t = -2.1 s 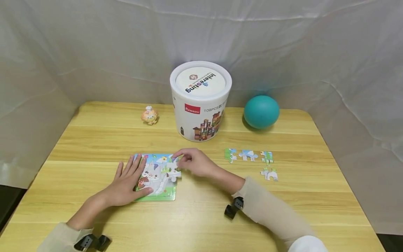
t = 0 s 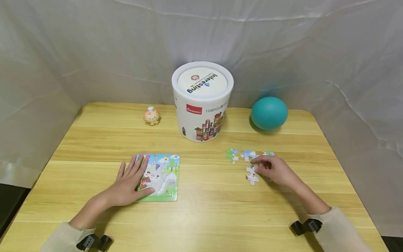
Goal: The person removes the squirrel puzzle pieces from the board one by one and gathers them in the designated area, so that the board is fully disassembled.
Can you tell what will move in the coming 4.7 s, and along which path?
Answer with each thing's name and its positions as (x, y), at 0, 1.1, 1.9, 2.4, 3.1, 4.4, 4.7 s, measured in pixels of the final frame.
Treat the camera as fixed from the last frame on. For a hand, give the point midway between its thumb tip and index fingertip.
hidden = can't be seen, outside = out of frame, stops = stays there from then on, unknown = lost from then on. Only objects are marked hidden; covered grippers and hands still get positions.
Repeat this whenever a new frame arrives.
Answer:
squirrel face and tree puzzle piece: (146, 175) (146, 175) (146, 175) (143, 174) (141, 174) (197, 168) (216, 168)
right hand: (255, 167) (195, 163) (154, 173) (147, 173) (147, 171) (202, 164) (221, 165)

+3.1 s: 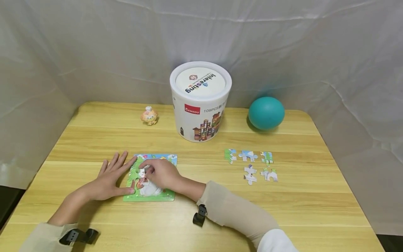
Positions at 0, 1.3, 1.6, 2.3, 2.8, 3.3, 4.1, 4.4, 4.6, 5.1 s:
squirrel face and tree puzzle piece: (139, 174) (195, 168) (214, 168) (232, 171) stops
right hand: (144, 171) (200, 164) (219, 165) (237, 168) (234, 167) (211, 167) (173, 177) (172, 179) (171, 183) (171, 185)

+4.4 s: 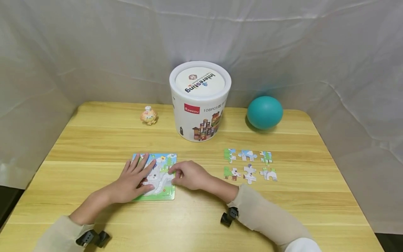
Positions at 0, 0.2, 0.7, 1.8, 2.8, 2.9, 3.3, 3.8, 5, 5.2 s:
squirrel tail and grass corner puzzle piece: (165, 188) (165, 188) (165, 188) (164, 188) (163, 187) (163, 187) (162, 187) (161, 186) (256, 190) (269, 193)
right hand: (171, 178) (171, 182) (171, 185) (169, 188) (166, 185) (165, 185) (165, 186) (167, 183) (261, 185) (273, 188)

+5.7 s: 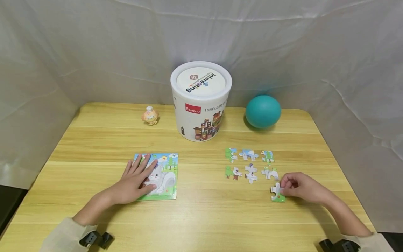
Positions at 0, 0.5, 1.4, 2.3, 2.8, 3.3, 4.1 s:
right hand: (281, 190) (278, 185) (206, 176) (160, 182) (158, 185) (158, 188) (159, 184)

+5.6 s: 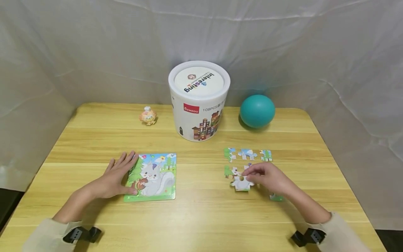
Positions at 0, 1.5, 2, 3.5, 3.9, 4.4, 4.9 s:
squirrel body edge puzzle piece: (242, 184) (252, 194) stops
acorn and tree trunk corner puzzle piece: (137, 187) (137, 187) (137, 187) (137, 187) (136, 186) (138, 185) (169, 179)
right hand: (245, 177) (241, 178) (200, 172) (140, 183) (138, 183) (144, 178) (171, 171)

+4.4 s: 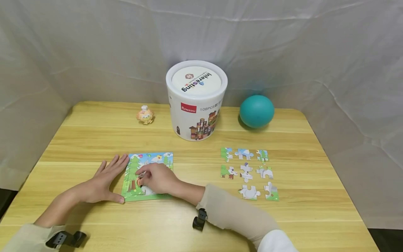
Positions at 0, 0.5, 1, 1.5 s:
acorn and tree trunk corner puzzle piece: (134, 184) (166, 178) (201, 179) (227, 184)
right hand: (141, 178) (168, 170) (203, 170) (229, 176)

